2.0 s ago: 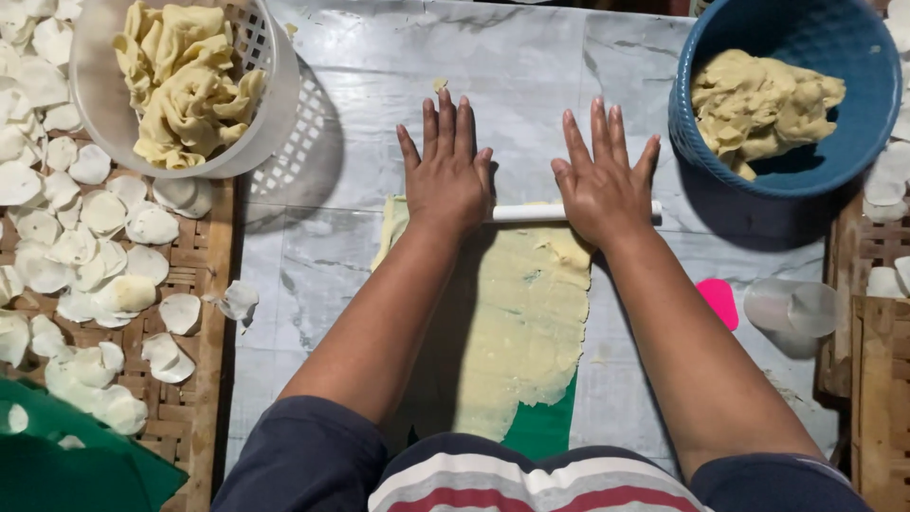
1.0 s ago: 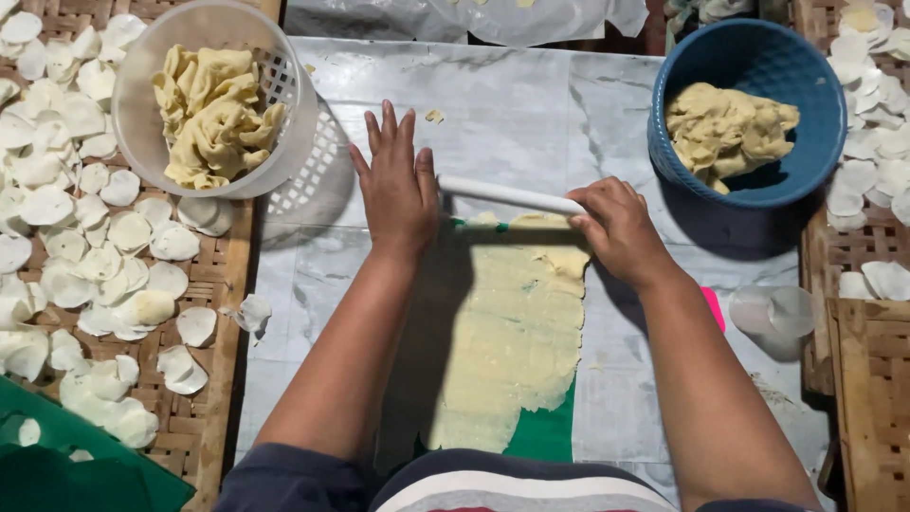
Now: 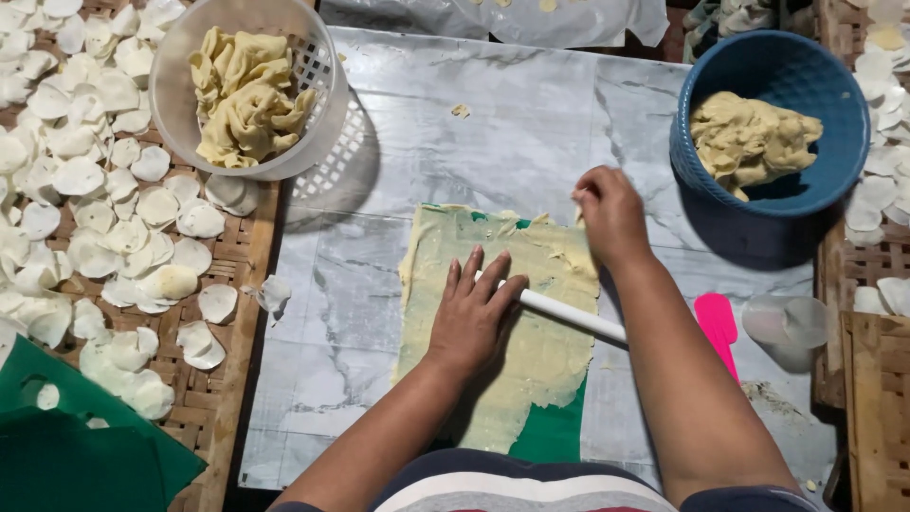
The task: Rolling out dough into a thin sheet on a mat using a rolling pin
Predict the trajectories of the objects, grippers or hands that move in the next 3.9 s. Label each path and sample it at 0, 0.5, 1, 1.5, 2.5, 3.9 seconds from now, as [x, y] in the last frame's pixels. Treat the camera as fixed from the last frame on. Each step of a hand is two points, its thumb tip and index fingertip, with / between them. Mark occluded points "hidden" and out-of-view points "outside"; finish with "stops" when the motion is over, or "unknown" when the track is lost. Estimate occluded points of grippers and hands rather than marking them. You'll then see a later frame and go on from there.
white rolling pin: [572, 314] [560, 309] [514, 240] [516, 228] [491, 259] [603, 258]
left hand: [521, 306]/[527, 278] [511, 296]/[512, 286] [478, 242]/[469, 200] [477, 211]/[458, 171] [471, 262]/[452, 221] [574, 197]/[561, 155]
right hand: [574, 193]/[580, 187] [531, 213]/[531, 206] [536, 225]/[540, 184] [533, 202]/[545, 160] [505, 266]/[516, 216] [626, 273]/[630, 261]

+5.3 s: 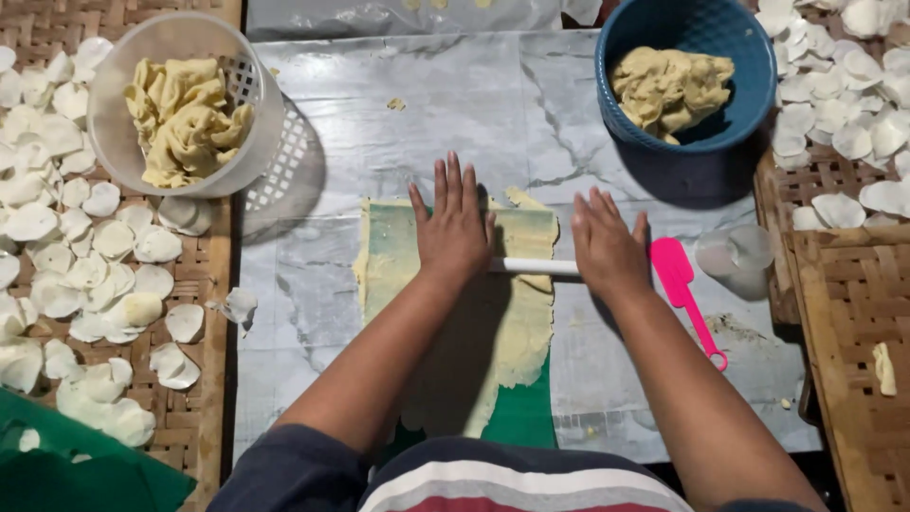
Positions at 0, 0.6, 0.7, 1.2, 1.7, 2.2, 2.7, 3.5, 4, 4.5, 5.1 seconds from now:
white rolling pin: [542, 266] [529, 335] [536, 330] [540, 304] [534, 303] [523, 362] [600, 361] [547, 338] [536, 275] [554, 270] [547, 249]
green mat covered with a thin dough sheet: [458, 327] [458, 327] [458, 327] [458, 327] [458, 327] [458, 327] [458, 331] [482, 359] stops
left hand: [494, 216]/[469, 167] [510, 320]/[493, 263] [504, 338]/[501, 277] [504, 274]/[496, 272] [501, 265]/[499, 215] [483, 374]/[484, 328] [460, 287]/[470, 248] [496, 288]/[491, 245] [519, 187]/[505, 144] [518, 236]/[513, 192] [500, 267]/[497, 222]
right hand: [575, 217]/[574, 197] [562, 317]/[575, 271] [560, 341]/[567, 303] [569, 314]/[562, 292] [571, 269]/[589, 230] [564, 376]/[575, 334] [638, 402]/[647, 382] [546, 342]/[586, 303] [569, 247]/[593, 208] [538, 280]/[577, 242] [554, 274]/[568, 255]

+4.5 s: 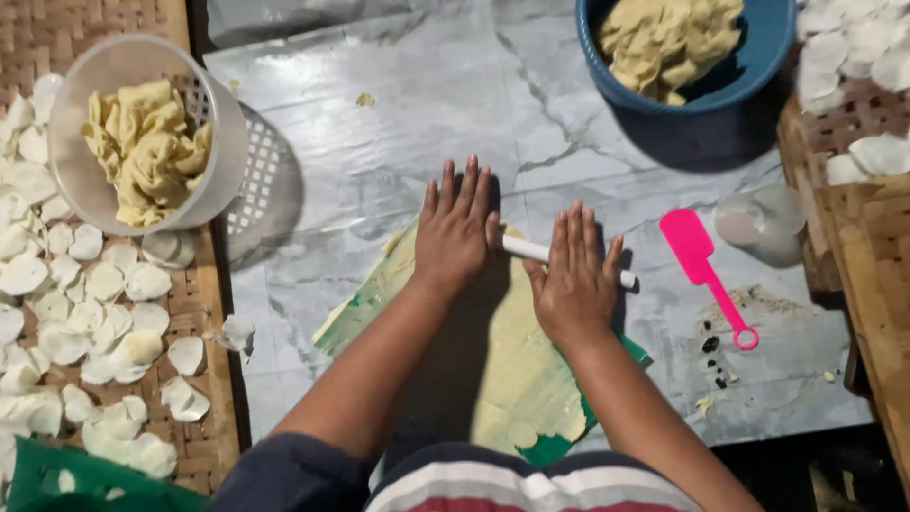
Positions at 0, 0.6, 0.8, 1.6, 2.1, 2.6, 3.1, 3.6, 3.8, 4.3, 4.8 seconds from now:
white rolling pin: [535, 252] [528, 228] [574, 200] [578, 202] [578, 202] [571, 206] [506, 319] [487, 274] [485, 284] [495, 356] [493, 326]
green mat covered with a thin dough sheet: [481, 347] [481, 347] [469, 343] [439, 306] [426, 250] [411, 260] stops
small piece of yellow dough: hidden hidden hidden [570, 233] [531, 330] [495, 318] stops
left hand: [498, 216]/[487, 169] [482, 252]/[470, 205] [498, 287]/[479, 239] [494, 262]/[474, 208] [503, 265]/[490, 222] [503, 359]/[494, 297] [465, 306]/[444, 264] [436, 215]/[401, 182] [436, 233]/[397, 200] [453, 367]/[433, 329] [450, 345]/[444, 317]
right hand: [525, 261]/[562, 215] [543, 251]/[557, 228] [582, 226]/[599, 215] [584, 221]/[586, 214] [536, 318]/[541, 320] [608, 251]/[618, 231] [535, 317]/[529, 269] [493, 218]/[509, 169] [503, 235]/[520, 185] [546, 362]/[540, 322] [547, 326]/[523, 309]

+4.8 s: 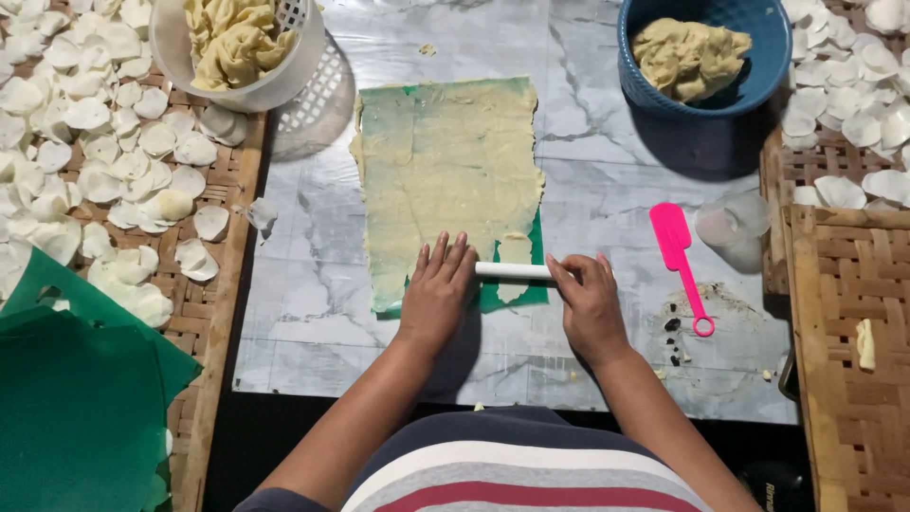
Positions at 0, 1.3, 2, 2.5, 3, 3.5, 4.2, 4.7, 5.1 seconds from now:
white rolling pin: [515, 270] [532, 288] [480, 279] [480, 279] [480, 279] [521, 221] [493, 289] [484, 267] [481, 262]
translucent white basket of dough: [236, 31] [236, 31] [254, 43] [266, 42] [265, 53] stops
small piece of yellow dough: hidden hidden hidden hidden [486, 246] [493, 290] [479, 276] stops
left hand: [472, 278]/[475, 249] [482, 290]/[472, 236] [278, 108]/[265, 65] [309, 111]/[310, 88] [386, 204]/[384, 170] [457, 258]/[450, 244] [439, 283]/[448, 271] [450, 225]/[447, 187] [457, 209]/[440, 170]
right hand: [563, 281]/[548, 258] [544, 267]/[559, 234] [311, 94]/[315, 84] [316, 98]/[331, 100] [502, 256]/[504, 246] [502, 294]/[506, 296] [519, 274]/[534, 250] [515, 242]/[528, 203] [503, 233]/[523, 192]

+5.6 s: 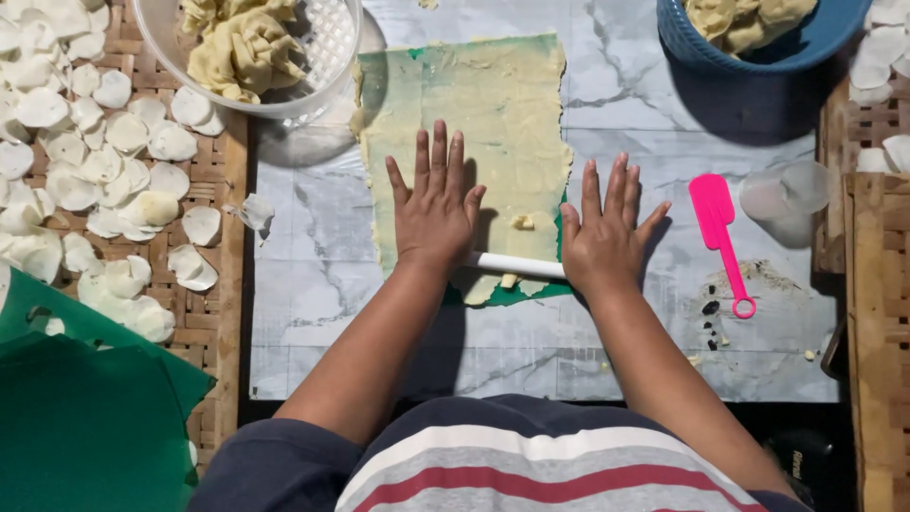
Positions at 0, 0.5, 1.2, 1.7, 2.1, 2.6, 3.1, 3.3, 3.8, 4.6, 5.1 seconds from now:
white rolling pin: [516, 265] [509, 293] [515, 297] [544, 308] [530, 298] [521, 257] [525, 235] [527, 237] [551, 199] [539, 219] [527, 244]
left hand: [485, 184]/[458, 133] [458, 257]/[440, 213] [482, 280]/[465, 236] [495, 317]/[499, 288] [469, 297]/[474, 287] [515, 256]/[517, 219] [535, 202]/[536, 161] [535, 202]/[543, 154] [518, 132]/[504, 96] [503, 129]/[471, 73] [480, 196]/[471, 143]
right hand: [562, 205]/[591, 165] [558, 272]/[564, 226] [527, 237]/[529, 212] [536, 208]/[527, 202] [567, 327]/[569, 299] [562, 306]/[578, 274] [552, 267]/[600, 240] [548, 284]/[568, 264] [588, 220]/[594, 200] [597, 157]/[621, 122] [582, 209]/[592, 165]

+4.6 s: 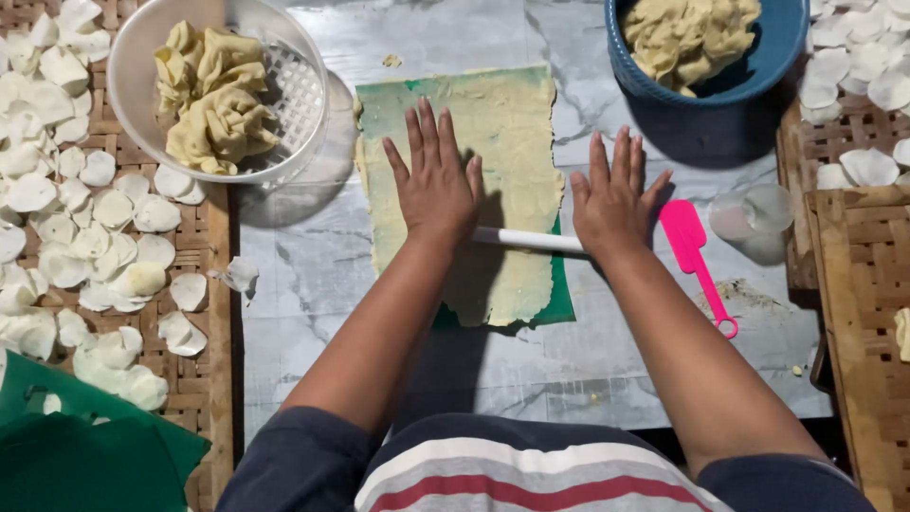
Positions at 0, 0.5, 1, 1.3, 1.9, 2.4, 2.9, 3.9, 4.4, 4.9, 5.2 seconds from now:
white rolling pin: [529, 239] [520, 264] [520, 307] [489, 335] [481, 324] [481, 324] [481, 324] [498, 267] [490, 240] [494, 260] [497, 259]
translucent white basket of dough: [218, 88] [218, 88] [218, 88] [218, 88] [215, 87] [211, 80] [209, 69] stops
small piece of yellow dough: hidden hidden hidden hidden hidden [229, 126] [543, 236] [517, 271] stops
left hand: [479, 159]/[443, 111] [465, 226]/[450, 177] [464, 349]/[460, 304] [453, 377]/[439, 340] [254, 169]/[201, 73] [232, 129]/[198, 71] [288, 164]/[242, 89] [481, 273]/[488, 251] [496, 180]/[480, 136] [498, 238]/[468, 184] [496, 241]/[494, 197]
right hand: [575, 175]/[596, 138] [567, 227]/[572, 183] [559, 335]/[567, 292] [516, 353]/[522, 322] [231, 146]/[209, 120] [220, 135]/[231, 133] [557, 250]/[549, 239] [564, 265]/[580, 220] [553, 197]/[576, 141] [540, 246]/[556, 205] [531, 248]/[532, 240]

